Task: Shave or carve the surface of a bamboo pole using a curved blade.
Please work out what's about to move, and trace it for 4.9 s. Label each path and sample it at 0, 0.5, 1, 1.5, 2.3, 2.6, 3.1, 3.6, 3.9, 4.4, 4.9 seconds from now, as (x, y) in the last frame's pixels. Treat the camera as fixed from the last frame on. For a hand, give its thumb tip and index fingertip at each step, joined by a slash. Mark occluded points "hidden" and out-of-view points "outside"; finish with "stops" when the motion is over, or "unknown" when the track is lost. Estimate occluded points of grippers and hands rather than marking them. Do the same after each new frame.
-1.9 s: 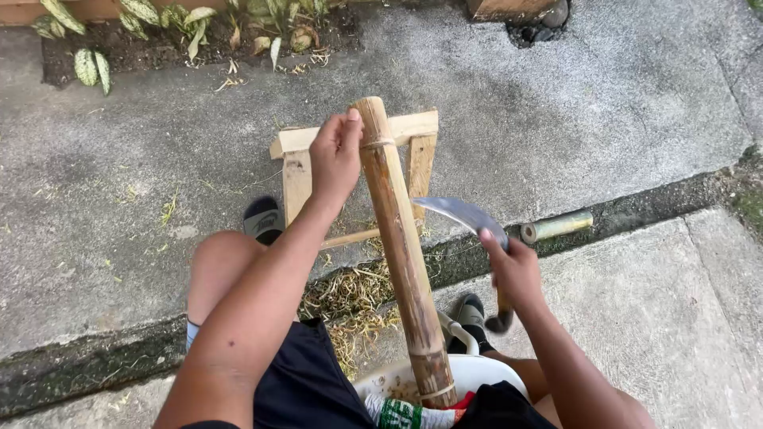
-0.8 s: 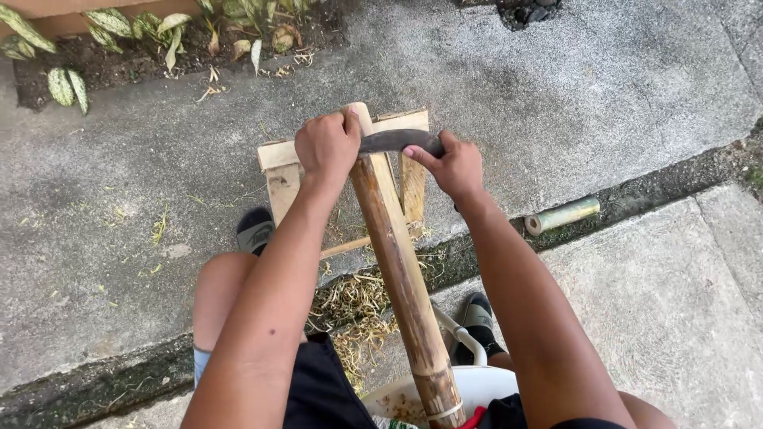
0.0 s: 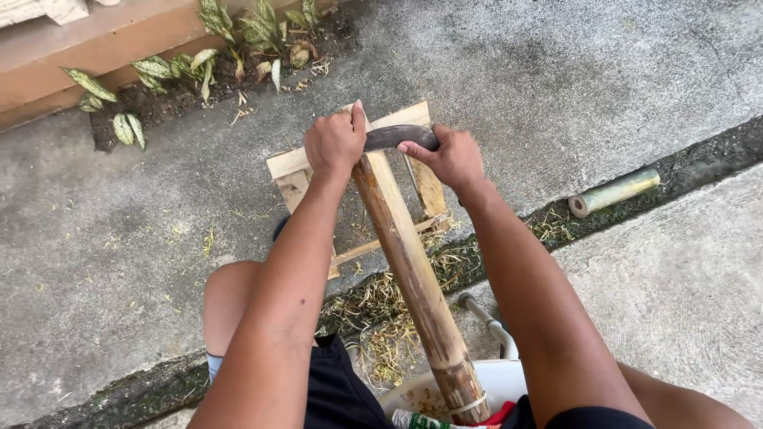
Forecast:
curved sickle blade: (416, 136) (416, 133) (415, 132) (414, 132) (418, 135) (418, 144) (432, 176) (434, 198) (439, 214) (454, 246) (473, 284)
left hand: (360, 103)/(355, 128) (356, 102)/(354, 134) (353, 103)/(350, 133) (351, 106)/(350, 134) (353, 108)/(351, 134) (353, 118)/(351, 146) (363, 141)/(361, 169) (364, 162)/(365, 189) (369, 179)/(368, 206) (386, 211)/(381, 237) (403, 256)/(400, 277)
right hand: (399, 150)/(434, 153) (400, 149)/(430, 155) (398, 150)/(429, 156) (398, 148)/(427, 157) (400, 153)/(429, 158) (403, 164)/(433, 167) (415, 193)/(447, 195) (419, 218)/(449, 219) (424, 232)/(454, 233) (440, 264)/(467, 259) (458, 302)/(491, 298)

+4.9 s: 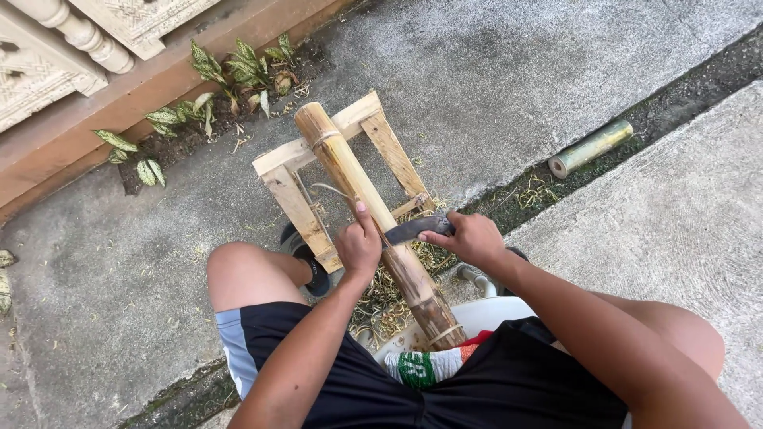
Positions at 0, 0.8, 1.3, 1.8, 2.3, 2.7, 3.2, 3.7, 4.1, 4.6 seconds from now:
curved sickle blade: (434, 223) (468, 271) (464, 276) (407, 192) (392, 161) (399, 172) (413, 189) (425, 206) (436, 223) (451, 240)
left hand: (363, 205)/(373, 232) (403, 253)/(408, 276) (402, 271)/(410, 288) (352, 168)/(348, 196) (341, 119)/(320, 106) (345, 133)/(310, 112) (355, 148)/(320, 129) (361, 167)/(322, 152) (366, 183)/(327, 170) (378, 211)/(340, 199)
right hand: (421, 239)/(455, 235) (461, 286)/(497, 283) (457, 291)/(493, 285) (400, 203)/(429, 209) (384, 174)/(412, 181) (389, 186)/(417, 191) (403, 200)/(429, 204) (417, 219)/(443, 223) (429, 237)/(459, 241) (445, 253)/(472, 256)

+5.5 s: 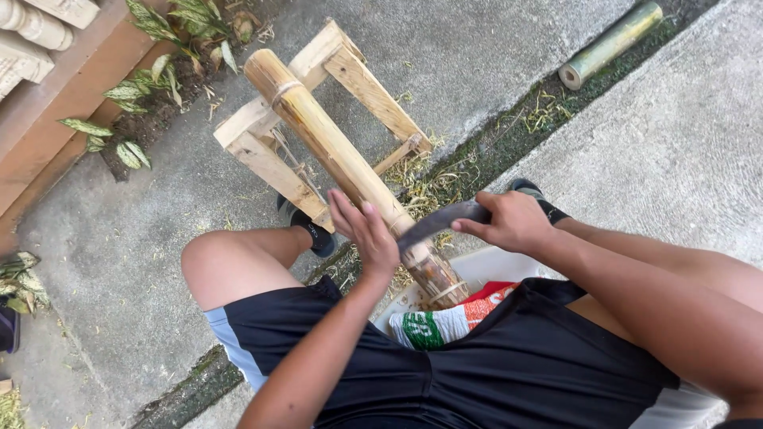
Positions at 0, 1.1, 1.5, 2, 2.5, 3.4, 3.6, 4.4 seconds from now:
curved sickle blade: (459, 212) (463, 216) (467, 220) (438, 202) (431, 202) (447, 200) (464, 216) (450, 210)
left hand: (367, 205)/(332, 190) (381, 207)/(343, 189) (390, 217)/(352, 198) (358, 185)/(323, 170) (355, 185)/(312, 175) (377, 173)/(329, 159) (393, 200)/(345, 186) (376, 186)/(330, 172)
right hand: (454, 230)/(487, 222) (458, 233)/(493, 225) (464, 235)/(499, 226) (432, 218)/(468, 209) (425, 219)/(459, 207) (441, 217)/(474, 207) (457, 233)/(491, 221) (442, 225)/(477, 217)

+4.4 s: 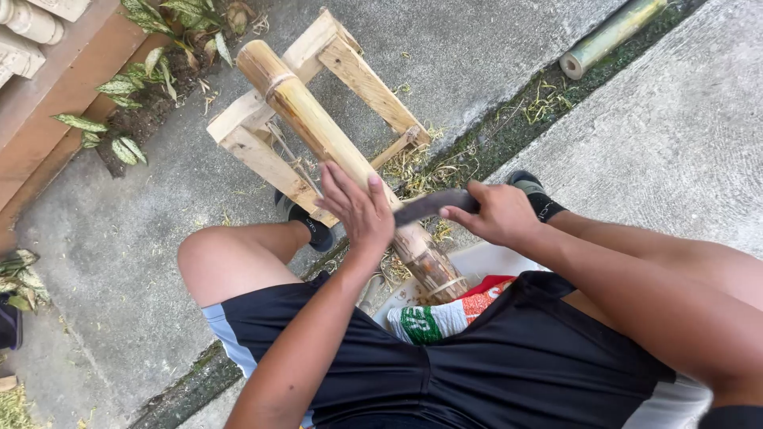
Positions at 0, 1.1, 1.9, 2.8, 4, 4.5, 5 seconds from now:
curved sickle blade: (449, 200) (442, 188) (470, 213) (470, 215) (480, 173) (505, 113) hidden
left hand: (374, 177)/(328, 164) (374, 170)/(325, 154) (406, 210)/(359, 194) (406, 214)/(360, 197) (365, 198)/(348, 182) (467, 230)/(419, 174) (565, 103)/(547, 68)
right hand: (442, 215)/(477, 207) (434, 204)/(467, 197) (463, 229)/(497, 216) (462, 232)/(496, 218) (481, 193)/(511, 176) (509, 127)/(551, 117) (531, 99)/(569, 82)

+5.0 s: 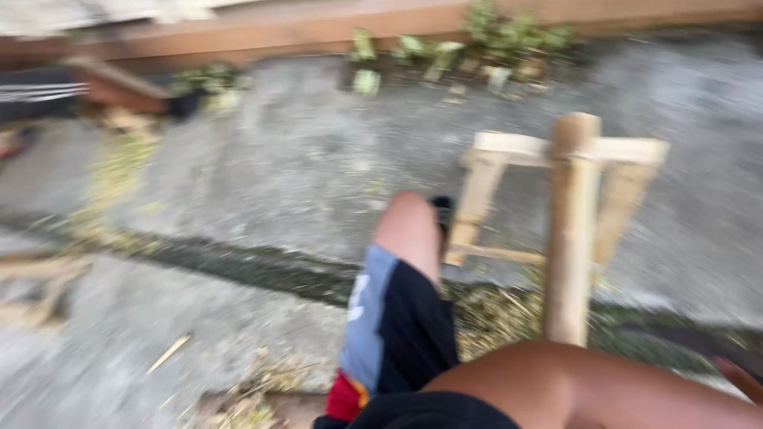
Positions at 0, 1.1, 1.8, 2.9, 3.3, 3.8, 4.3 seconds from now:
long bamboo pole: (570, 256) (490, 212) (495, 221) stops
left hand: (757, 335)/(760, 295) (485, 97)/(479, 109) (499, 68)/(493, 77) (503, 72)/(474, 51) (504, 72)/(475, 51) (503, 71)/(475, 51) (501, 83)/(472, 61)
right hand: (675, 286)/(716, 301) (541, 135)/(577, 161) (518, 121)/(560, 128) (523, 121)/(562, 135) (524, 119)/(562, 133) (524, 119)/(560, 134) (527, 137)/(564, 149)

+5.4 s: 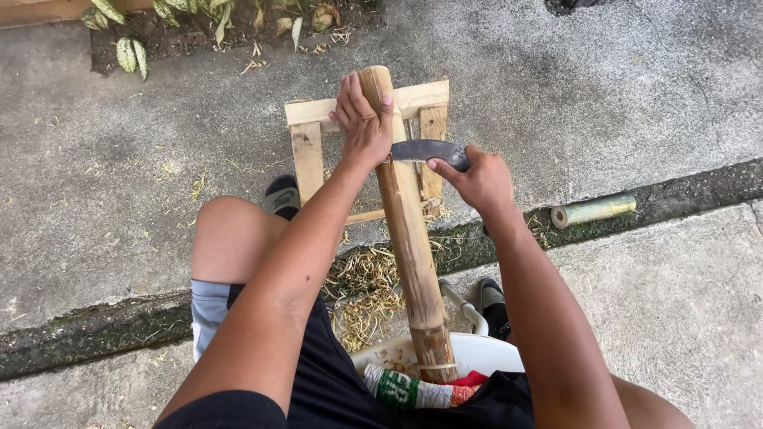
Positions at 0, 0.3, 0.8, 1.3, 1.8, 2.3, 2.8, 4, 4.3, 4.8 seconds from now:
curved sickle blade: (444, 151) (444, 161) (446, 179) (460, 224) (467, 252) (477, 284) (480, 302) (474, 276) (479, 278) (487, 304)
left hand: (388, 98)/(352, 72) (387, 109)/(351, 84) (381, 124)/(347, 106) (393, 170)/(362, 152) (404, 197)/(371, 175) (412, 233)/(380, 210) (416, 249)/(387, 226) (411, 221)/(372, 201) (421, 226)/(383, 202) (428, 261)/(390, 238)
right hand: (429, 166)/(466, 179) (430, 175)/(466, 188) (433, 195)/(471, 204) (449, 241)/(483, 246) (455, 266)/(493, 272) (466, 299)/(501, 301) (470, 315)/(504, 317) (464, 287)/(501, 293) (467, 292)/(505, 296) (478, 318)/(514, 317)

